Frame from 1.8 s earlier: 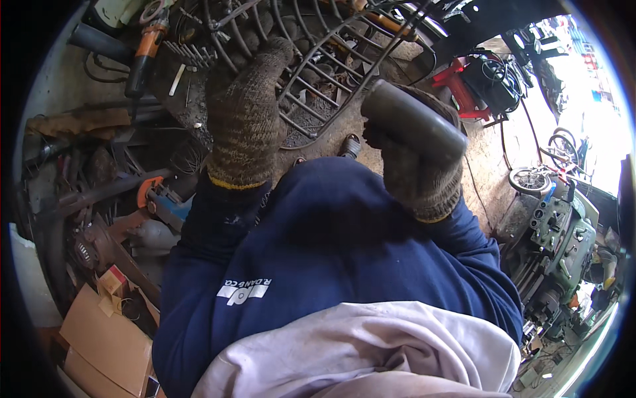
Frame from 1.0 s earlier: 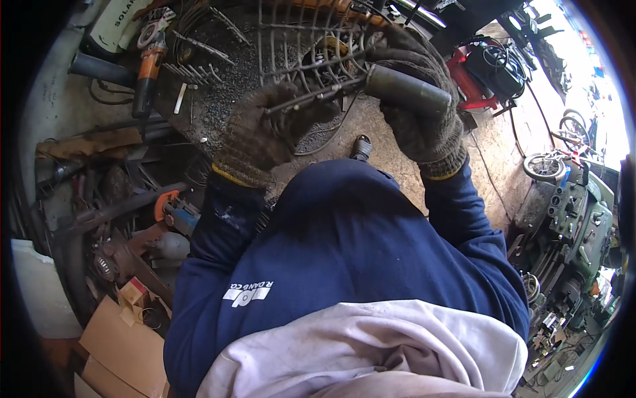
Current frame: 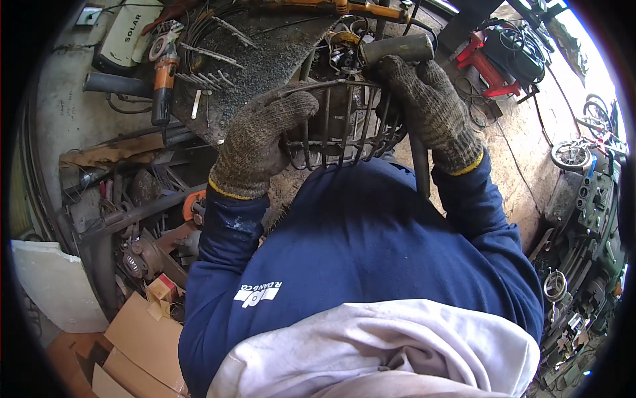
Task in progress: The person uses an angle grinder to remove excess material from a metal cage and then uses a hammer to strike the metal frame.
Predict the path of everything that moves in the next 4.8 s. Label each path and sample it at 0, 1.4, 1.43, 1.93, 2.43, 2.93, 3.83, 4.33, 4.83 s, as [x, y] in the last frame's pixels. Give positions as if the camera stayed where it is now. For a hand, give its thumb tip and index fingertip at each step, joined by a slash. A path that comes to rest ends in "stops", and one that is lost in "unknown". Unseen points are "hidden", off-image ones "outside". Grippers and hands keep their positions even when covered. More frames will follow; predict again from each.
curved metal wire cage: [343, 124] [322, 93] [321, 92] [315, 96] [320, 92] [319, 107] [315, 100] [316, 92] [319, 90]
steel hammer with cylindrical head: [399, 54] [376, 0] outside [361, 78] [452, 54] [400, 27] [361, 61] [375, 43] [394, 47]
left hand: [304, 104]/[321, 89] [323, 122]/[326, 115] [323, 121]/[326, 115] [330, 126]/[324, 122] [329, 125]/[325, 115] [315, 142]/[318, 128] [326, 131]/[315, 126] [329, 131]/[319, 127] [326, 128]/[323, 121]
right hand: [383, 67]/[371, 61] [367, 76]/[356, 31] [371, 79]/[362, 30] [360, 136]/[365, 91] [392, 126]/[394, 79] [387, 81]/[389, 64] [371, 118]/[373, 82] [372, 111]/[377, 71] [381, 111]/[390, 75]

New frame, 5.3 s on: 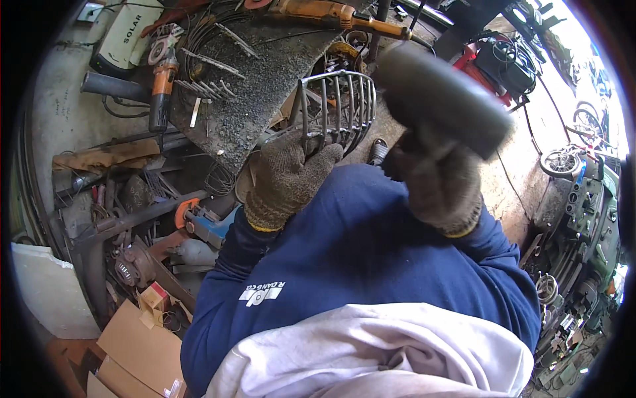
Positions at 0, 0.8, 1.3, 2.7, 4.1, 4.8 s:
curved metal wire cage: [335, 111] [335, 131] [337, 134] [355, 120] [342, 89] [357, 84]
steel hammer with cylindrical head: [442, 101] [427, 70] [427, 78] [437, 61] [428, 101] [458, 87]
left hand: [334, 152]/[328, 145] [307, 158]/[315, 131] [293, 97]/[307, 97] [329, 143]/[337, 126] [360, 124]/[355, 106] [367, 123]/[361, 100]
right hand: [374, 140]/[373, 105] [399, 112]/[397, 88] [397, 116]/[399, 91] [424, 93]/[411, 86] [399, 140]/[399, 94] [430, 111]/[421, 73]

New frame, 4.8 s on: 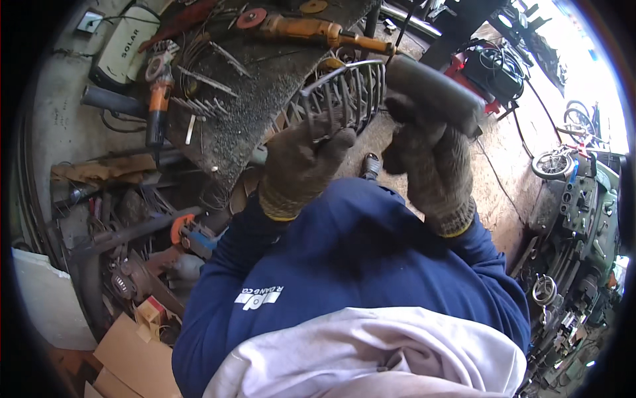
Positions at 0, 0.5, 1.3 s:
curved metal wire cage: [340, 99] [354, 136] [354, 151]
steel hammer with cylindrical head: [435, 97] [421, 75] [415, 100]
left hand: [349, 136]/[344, 114] [345, 159]/[347, 134] [327, 121]/[332, 114]
right hand: [408, 121]/[400, 85] [402, 109]/[401, 80] [389, 129]/[395, 96]

